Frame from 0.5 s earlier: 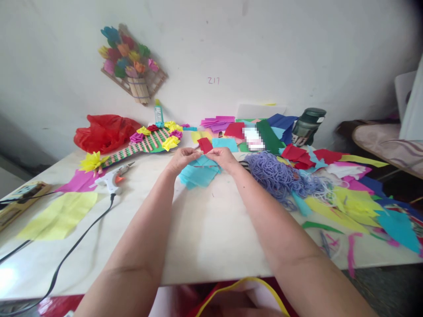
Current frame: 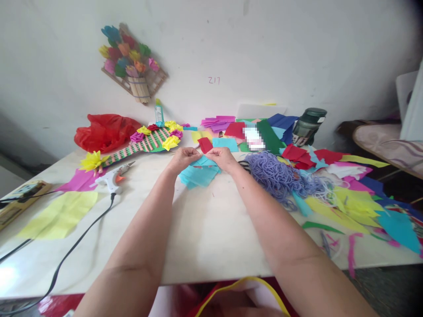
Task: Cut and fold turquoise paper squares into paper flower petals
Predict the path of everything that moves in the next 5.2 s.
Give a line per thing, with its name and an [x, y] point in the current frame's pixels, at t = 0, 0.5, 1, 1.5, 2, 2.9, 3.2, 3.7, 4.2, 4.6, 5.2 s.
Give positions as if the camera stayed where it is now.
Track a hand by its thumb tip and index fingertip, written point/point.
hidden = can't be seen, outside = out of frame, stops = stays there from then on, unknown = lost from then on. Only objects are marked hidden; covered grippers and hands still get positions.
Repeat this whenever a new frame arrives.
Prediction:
left hand: [203, 156]/[200, 158] [202, 155]/[199, 157] [196, 147]/[196, 153] [202, 155]/[197, 155] [201, 154]/[199, 157] [204, 158]/[200, 157] [203, 158]/[200, 157] [202, 157]/[200, 156] [200, 156]/[200, 152] [198, 157]/[201, 151] [196, 157]/[199, 152]
right hand: [205, 156]/[205, 157] [206, 154]/[207, 157] [206, 153]/[207, 157] [213, 143]/[209, 154] [206, 151]/[211, 158] [205, 155]/[209, 156] [205, 156]/[208, 156] [205, 155]/[209, 155] [206, 154]/[208, 153] [208, 154]/[206, 150] [211, 156]/[208, 152]

